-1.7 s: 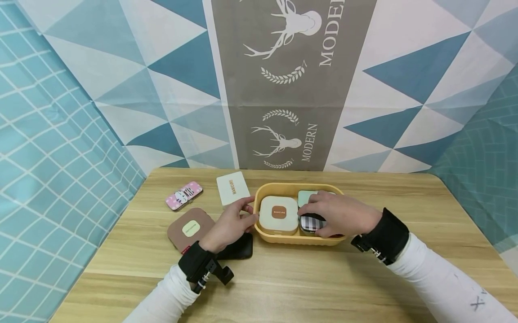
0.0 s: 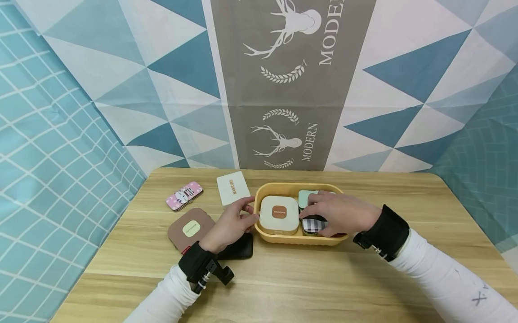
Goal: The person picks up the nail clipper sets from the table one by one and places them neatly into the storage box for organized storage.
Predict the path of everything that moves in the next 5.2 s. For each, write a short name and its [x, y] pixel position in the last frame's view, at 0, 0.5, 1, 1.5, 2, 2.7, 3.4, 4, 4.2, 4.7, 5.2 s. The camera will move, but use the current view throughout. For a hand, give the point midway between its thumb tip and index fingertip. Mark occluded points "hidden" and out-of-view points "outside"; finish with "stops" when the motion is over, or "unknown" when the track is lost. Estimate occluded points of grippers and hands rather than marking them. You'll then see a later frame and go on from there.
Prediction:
right hand: [306, 228] [307, 227] [307, 227] [307, 227] [310, 217] [326, 198] [345, 193] [347, 200] [346, 202] [345, 205] [345, 206]

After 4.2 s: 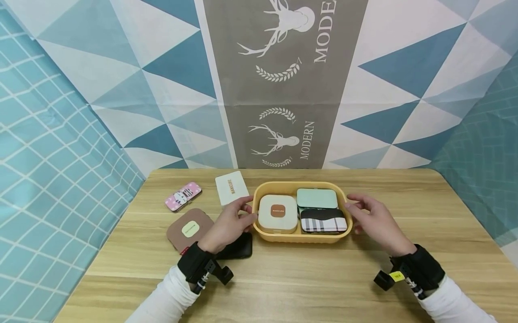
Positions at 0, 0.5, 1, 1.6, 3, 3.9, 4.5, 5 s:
left hand: [251, 207] [251, 207] [251, 207] [246, 203] [228, 182] [231, 186] [231, 189] [230, 190]

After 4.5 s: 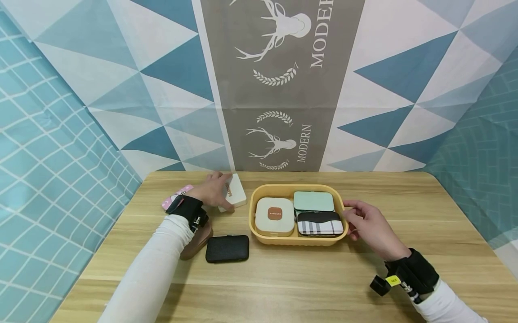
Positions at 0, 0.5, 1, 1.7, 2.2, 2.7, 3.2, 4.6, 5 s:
white rectangular manicure box: [229, 190] [229, 191] [230, 190] [228, 185] [235, 184] [248, 187] [263, 195] [278, 207] [279, 210]
left hand: [228, 192] [228, 193] [227, 191] [225, 184] [232, 185] [246, 189] [261, 197] [276, 212] [277, 215]

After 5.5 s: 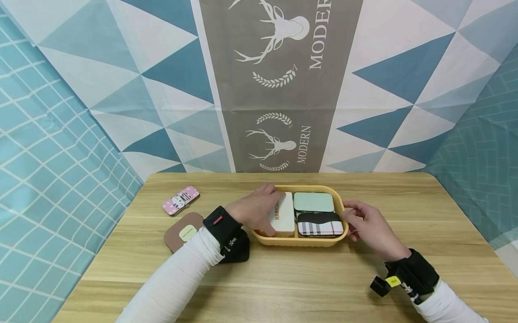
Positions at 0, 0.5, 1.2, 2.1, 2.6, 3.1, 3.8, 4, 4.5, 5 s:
left hand: [277, 217] [276, 217] [276, 217] [276, 209] [269, 198] [258, 194] [242, 192] [238, 191] [223, 193] [206, 200]

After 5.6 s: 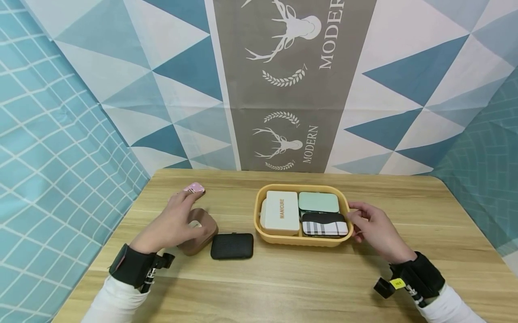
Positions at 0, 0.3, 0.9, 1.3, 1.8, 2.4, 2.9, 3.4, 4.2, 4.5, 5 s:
brown rounded square manicure case: [194, 230] [194, 230] [194, 229] [194, 228] [194, 229] [194, 227] [192, 225] [191, 223] [193, 218] [196, 214] [201, 209]
left hand: [199, 211] [197, 217] [197, 227] [197, 229] [197, 232] [194, 230] [192, 228] [190, 225] [191, 218] [193, 216] [198, 211]

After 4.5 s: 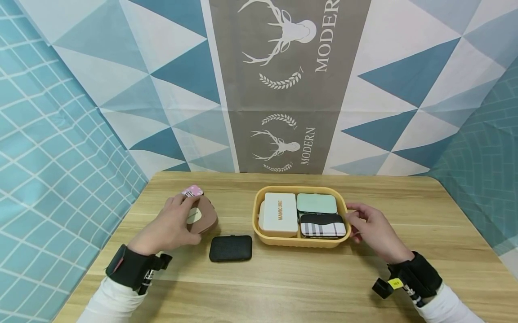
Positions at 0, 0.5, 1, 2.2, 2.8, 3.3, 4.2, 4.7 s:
brown rounded square manicure case: [193, 216] [199, 211] [209, 207] [241, 194] [256, 191] [268, 190] [289, 192] [298, 194]
left hand: [191, 218] [196, 213] [207, 209] [240, 198] [256, 195] [269, 194] [289, 195] [299, 198]

